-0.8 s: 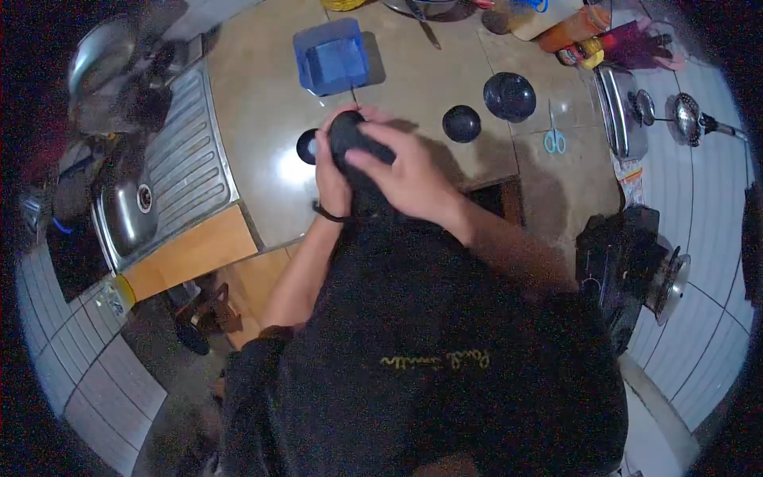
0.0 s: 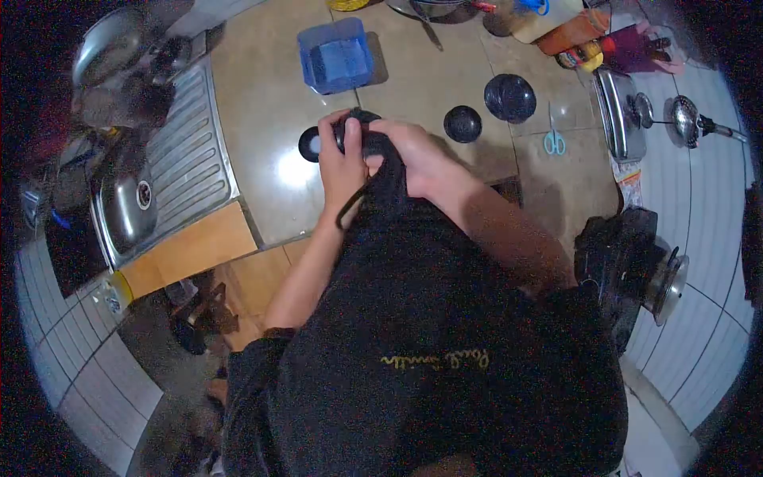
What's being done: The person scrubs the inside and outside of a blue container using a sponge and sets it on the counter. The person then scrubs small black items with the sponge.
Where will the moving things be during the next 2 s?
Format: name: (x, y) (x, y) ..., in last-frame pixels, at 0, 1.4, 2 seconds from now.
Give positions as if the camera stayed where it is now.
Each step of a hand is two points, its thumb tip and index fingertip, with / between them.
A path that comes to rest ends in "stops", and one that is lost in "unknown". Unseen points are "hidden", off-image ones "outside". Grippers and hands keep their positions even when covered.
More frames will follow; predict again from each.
small black bowl: (348, 132) (343, 156) (349, 147)
dark cloth: (385, 173) (398, 155) (371, 136)
left hand: (348, 120)/(348, 116) (308, 134)/(354, 127) (329, 122)/(359, 117)
right hand: (366, 123)/(359, 127) (399, 167)/(392, 149) (386, 175)/(364, 146)

